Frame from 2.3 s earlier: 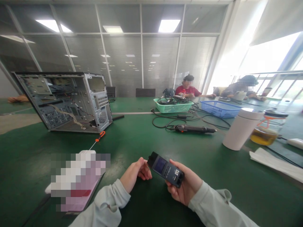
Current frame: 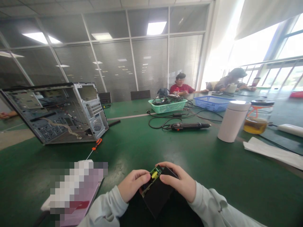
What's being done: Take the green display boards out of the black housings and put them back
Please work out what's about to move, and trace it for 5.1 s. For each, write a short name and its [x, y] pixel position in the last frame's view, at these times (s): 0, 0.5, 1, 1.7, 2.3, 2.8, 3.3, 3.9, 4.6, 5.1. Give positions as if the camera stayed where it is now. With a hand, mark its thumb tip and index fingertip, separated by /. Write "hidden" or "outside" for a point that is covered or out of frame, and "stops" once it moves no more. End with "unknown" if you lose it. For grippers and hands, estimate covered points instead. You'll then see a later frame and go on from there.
black plastic housing: [159, 193] [165, 162] [167, 162] [163, 161] [166, 168] [205, 170] [266, 173] stops
green display circuit board: [151, 180] [138, 159] [137, 159] [137, 159] [137, 159] [138, 160] [139, 162] [145, 174] [151, 165] [152, 168]
left hand: [154, 176]/[155, 182] [136, 160]/[145, 158] [135, 161]/[145, 159] [135, 160]/[144, 159] [135, 159]/[144, 159] [135, 160]/[145, 160] [135, 161]/[149, 166] [143, 164]/[149, 178] [140, 158]/[144, 162] [141, 159]/[144, 162]
right hand: [161, 177]/[157, 168] [168, 155]/[166, 162] [171, 158]/[166, 167] [166, 169]/[164, 156] [169, 164]/[166, 163] unknown

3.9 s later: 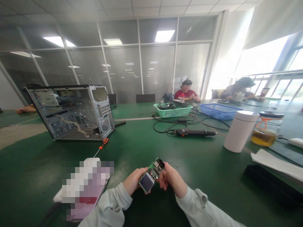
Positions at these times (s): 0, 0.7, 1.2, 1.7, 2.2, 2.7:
green display circuit board: [151, 175] [159, 166] [159, 170] [160, 172] stops
left hand: [149, 165]/[155, 180] [147, 159]/[150, 164] [147, 160]/[150, 164] [149, 163]/[151, 163] [150, 163]/[153, 164] [150, 163]/[153, 164]
right hand: [162, 163]/[157, 175] [165, 171]/[159, 161] [161, 162]/[157, 170] [160, 165]/[158, 167] [160, 169]/[161, 170] [161, 166]/[161, 168]

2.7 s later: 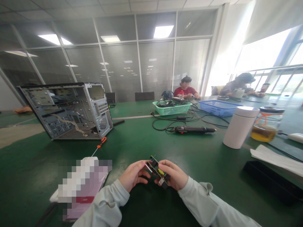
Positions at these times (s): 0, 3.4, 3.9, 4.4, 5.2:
black plastic housing: [275, 182] [258, 177] [285, 193] [218, 178] [163, 165]
green display circuit board: [158, 172] [258, 170] [288, 187] [218, 175] [161, 165]
right hand: [158, 164]/[159, 166] [251, 167]/[259, 167] unknown

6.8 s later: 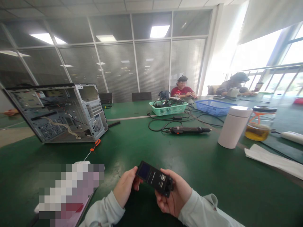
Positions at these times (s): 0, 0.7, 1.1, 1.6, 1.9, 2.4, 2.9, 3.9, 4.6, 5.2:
black plastic housing: [155, 178] [155, 176] [157, 178] [155, 193] [157, 194] [157, 196] [158, 196] [157, 194] [158, 191] [165, 167]
green display circuit board: [149, 174] [154, 174] [155, 177] [152, 177] [149, 176] [147, 178] [145, 178] [144, 179] [138, 169] [130, 162]
left hand: [137, 165]/[140, 183] [146, 178]/[144, 166] [146, 179]/[145, 173] [142, 171]/[140, 171] [141, 171]/[141, 169] [144, 175]/[144, 176] [142, 172]/[142, 176] [141, 174]/[140, 178] [132, 164]/[137, 168] [127, 163]/[138, 165]
right hand: [160, 168]/[156, 190] [159, 184]/[156, 167] [154, 187]/[157, 169] [154, 189]/[157, 176] [157, 182]/[157, 178] [155, 184]/[156, 180] [157, 181]/[156, 177] [157, 178]/[156, 177] [158, 172]/[155, 173] [167, 159]/[157, 172]

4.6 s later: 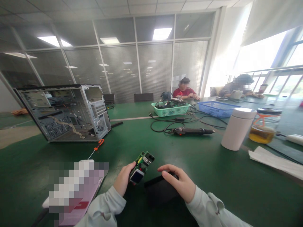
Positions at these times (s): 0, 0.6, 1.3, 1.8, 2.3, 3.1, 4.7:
black plastic housing: [162, 190] [168, 167] [158, 173] [200, 181] [277, 195] stops
green display circuit board: [142, 168] [134, 161] [135, 161] [137, 162] [138, 167] [152, 173] [169, 182]
left hand: [136, 163]/[140, 168] [131, 162]/[142, 164] [131, 162]/[142, 163] [132, 163]/[144, 165] [136, 163]/[146, 171] [140, 161]/[149, 171] [144, 166]/[150, 168]
right hand: [162, 172]/[159, 172] [171, 159]/[160, 171] [161, 177]/[161, 170] unknown

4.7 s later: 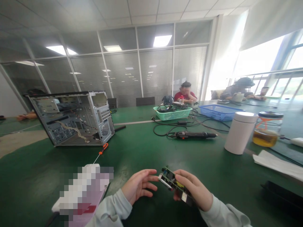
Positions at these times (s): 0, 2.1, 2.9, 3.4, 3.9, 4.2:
black plastic housing: [285, 199] [223, 182] [161, 176] [165, 178] [166, 177] [165, 172]
green display circuit board: [174, 185] [225, 176] [160, 177] [160, 176] [159, 174] [164, 166]
left hand: [149, 170]/[155, 172] [151, 172]/[155, 174] [151, 173]/[153, 168] [159, 186]/[160, 183] [149, 171]/[153, 189] [152, 174]/[152, 169]
right hand: [174, 174]/[172, 180] [231, 188]/[230, 175] [169, 181]/[169, 168] [168, 173]/[177, 177] [168, 168]/[172, 183] [170, 175]/[171, 166]

